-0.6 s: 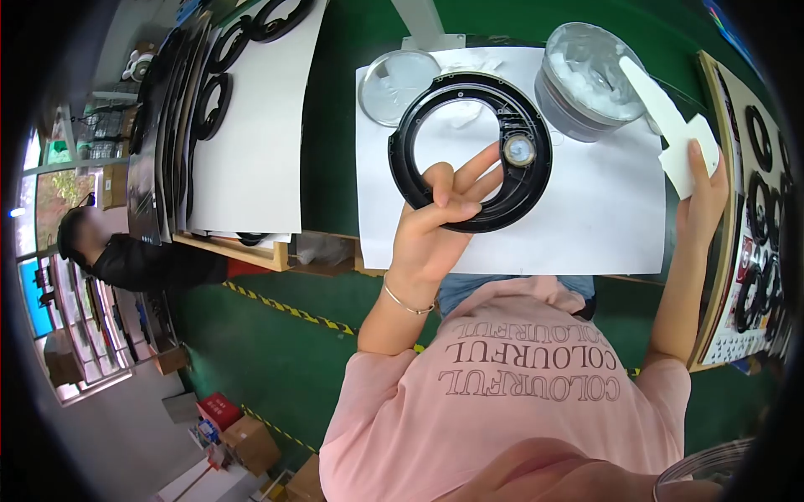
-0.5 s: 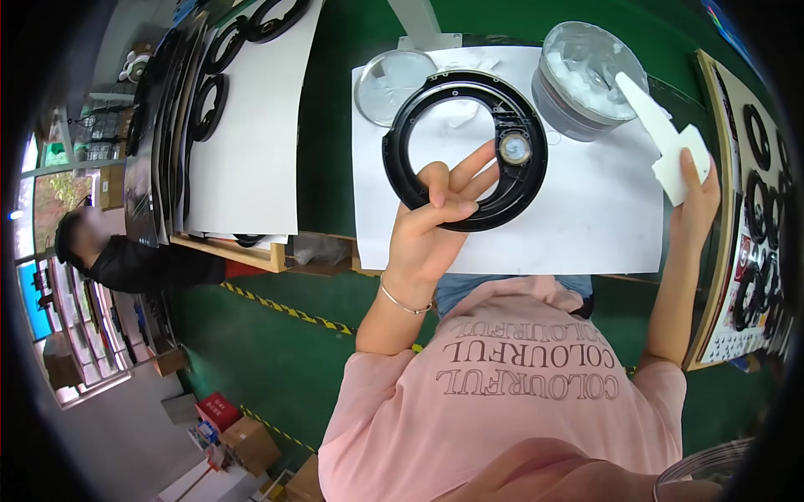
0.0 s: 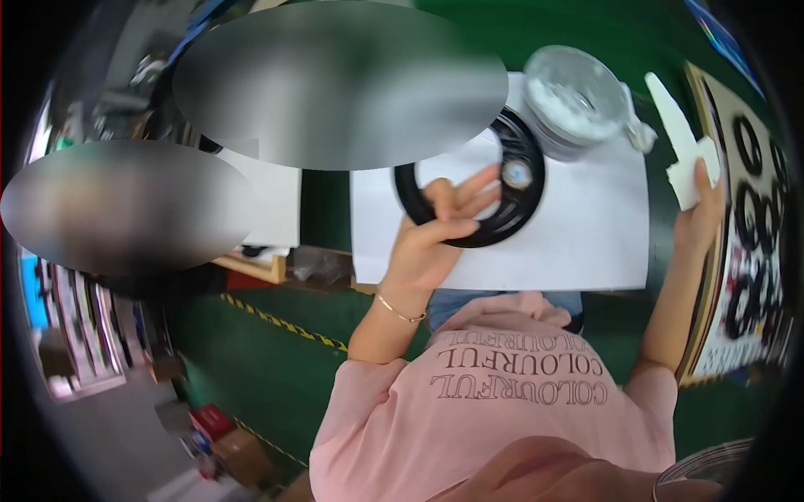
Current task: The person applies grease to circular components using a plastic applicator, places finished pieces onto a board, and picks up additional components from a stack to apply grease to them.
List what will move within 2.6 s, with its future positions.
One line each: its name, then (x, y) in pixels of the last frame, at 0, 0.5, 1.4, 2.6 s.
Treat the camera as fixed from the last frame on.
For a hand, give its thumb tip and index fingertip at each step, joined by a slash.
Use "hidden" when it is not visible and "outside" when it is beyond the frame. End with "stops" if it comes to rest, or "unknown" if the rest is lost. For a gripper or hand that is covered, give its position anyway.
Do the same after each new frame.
black plastic ring: (471, 178) (423, 241) (749, 192) hidden
white plastic applicator: (683, 143) (668, 81) (659, 93) hidden
left hand: (468, 230)/(441, 220) (425, 267)/(421, 230) (755, 209)/(746, 178) (766, 251)/(776, 244)
right hand: (699, 163)/(699, 149) (684, 97)/(677, 89) (682, 122)/(672, 100) (655, 102)/(645, 96)

